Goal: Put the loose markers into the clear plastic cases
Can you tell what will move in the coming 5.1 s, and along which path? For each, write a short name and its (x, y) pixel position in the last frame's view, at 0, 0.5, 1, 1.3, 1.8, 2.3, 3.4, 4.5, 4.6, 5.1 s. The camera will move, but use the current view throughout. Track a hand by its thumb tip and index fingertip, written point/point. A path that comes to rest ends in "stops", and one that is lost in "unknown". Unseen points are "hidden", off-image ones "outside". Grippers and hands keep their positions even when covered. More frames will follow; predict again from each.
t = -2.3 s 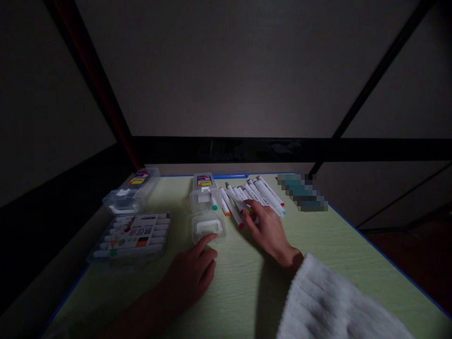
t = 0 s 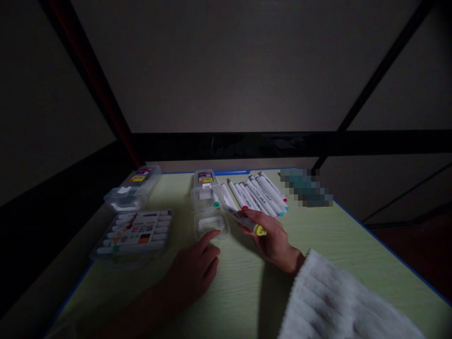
white marker with yellow cap: (244, 221) (245, 229) (236, 231) (230, 229) (226, 226) (225, 225) (223, 223) (219, 229) stops
narrow clear plastic case with open lid: (208, 197) (208, 197) (208, 197) (208, 197) (211, 200) (211, 200) (211, 203) (208, 208) stops
left hand: (212, 259)/(217, 260) (212, 259)/(216, 261) (213, 259)/(216, 260) (213, 259)/(218, 260) (220, 266)/(226, 266) (212, 257)/(224, 255) (217, 255)/(223, 261) (216, 261)/(225, 262) (214, 260)/(224, 256) (212, 256)/(223, 234)
right hand: (244, 229)/(237, 217) (245, 240)/(238, 231) (243, 240)/(227, 233) (237, 237)/(224, 232) (232, 240)/(220, 233) (229, 237)/(220, 229) (227, 236)/(217, 227) (223, 242)/(214, 233) stops

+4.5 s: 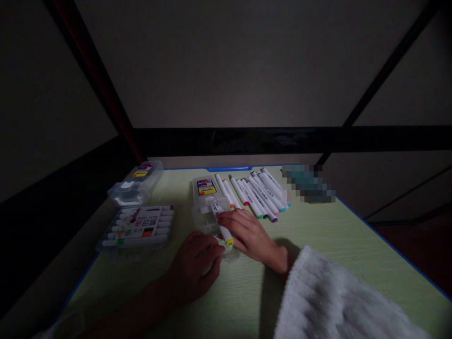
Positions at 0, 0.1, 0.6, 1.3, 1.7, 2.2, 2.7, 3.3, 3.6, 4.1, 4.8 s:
white marker with yellow cap: (221, 223) (221, 223) (220, 224) (218, 222) (217, 220) (217, 217) (217, 218) (217, 217) stops
left hand: (218, 254)/(227, 255) (216, 253)/(226, 249) (213, 249)/(225, 229) (211, 248)/(225, 229) stops
right hand: (225, 236)/(216, 227) (225, 237)/(217, 227) (223, 236)/(216, 227) (227, 230)/(224, 232) (228, 229)/(227, 234) stops

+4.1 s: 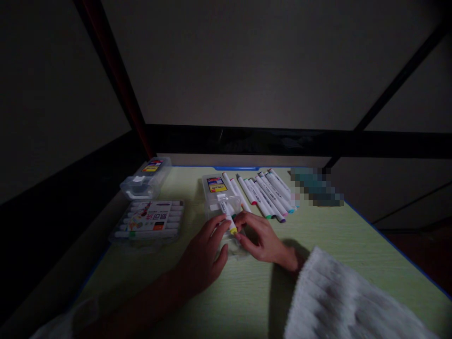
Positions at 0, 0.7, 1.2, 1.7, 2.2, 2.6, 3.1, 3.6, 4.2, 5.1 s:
white marker with yellow cap: (227, 215) (225, 212) (225, 209) (225, 209) (225, 208) stops

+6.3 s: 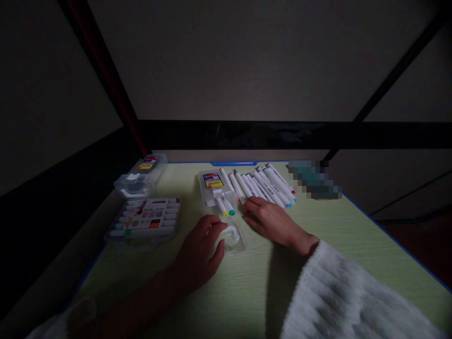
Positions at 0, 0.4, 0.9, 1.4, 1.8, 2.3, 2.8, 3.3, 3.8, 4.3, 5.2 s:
left hand: (219, 240)/(230, 229) (221, 241)/(229, 237) (222, 241)/(227, 248) stops
right hand: (247, 216)/(245, 214) (257, 208)/(254, 207) (278, 196)/(273, 195) (298, 195)/(300, 198) (301, 197)/(305, 203) (292, 199)/(296, 204) (288, 202)/(292, 206) (283, 197)/(282, 199) (277, 203)/(284, 207) (278, 204)/(284, 209) (282, 190)/(280, 184)

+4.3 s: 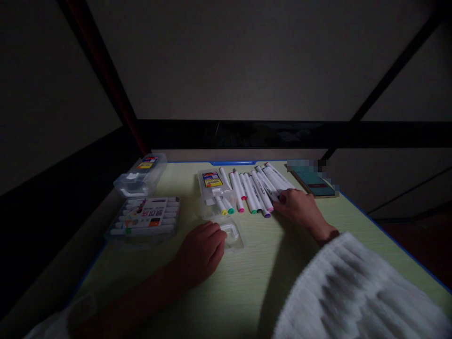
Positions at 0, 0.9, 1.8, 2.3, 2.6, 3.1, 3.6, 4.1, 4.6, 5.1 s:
white marker with light blue cap: (268, 187) (272, 183) (269, 183) (271, 186) (276, 190) hidden hidden hidden hidden (289, 206)
right hand: (277, 202)/(282, 207) (280, 188)/(278, 183) (275, 185)/(272, 182) (277, 189)/(279, 184) (280, 193)/(286, 185) (275, 191)/(287, 184) (271, 194)/(268, 190) (270, 198)/(272, 195) (289, 205)/(297, 198) (295, 219)/(301, 205)

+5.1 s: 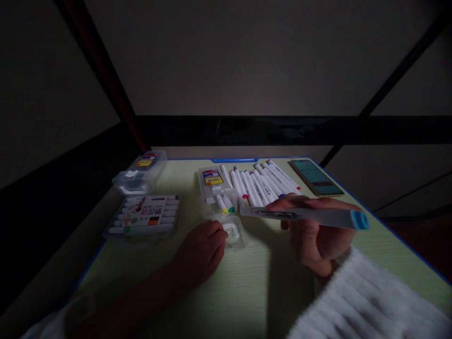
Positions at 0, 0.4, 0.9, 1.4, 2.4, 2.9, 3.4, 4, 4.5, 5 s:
white marker with light blue cap: (300, 215) (274, 226) (255, 225) (244, 229) (241, 226) (237, 228) (231, 226) (229, 228) stops
left hand: (222, 240)/(227, 245) (222, 240)/(227, 245) (222, 241)/(227, 245) (223, 241)/(228, 246) (219, 238)/(226, 215) stops
right hand: (301, 223)/(308, 208) (278, 237)/(274, 225) (253, 239)/(241, 234) (246, 238)/(233, 229) (245, 235)/(233, 228) (243, 236)/(229, 229) (241, 233)/(226, 229) (238, 240)/(224, 230) (238, 240)/(225, 231) (237, 241)/(225, 234)

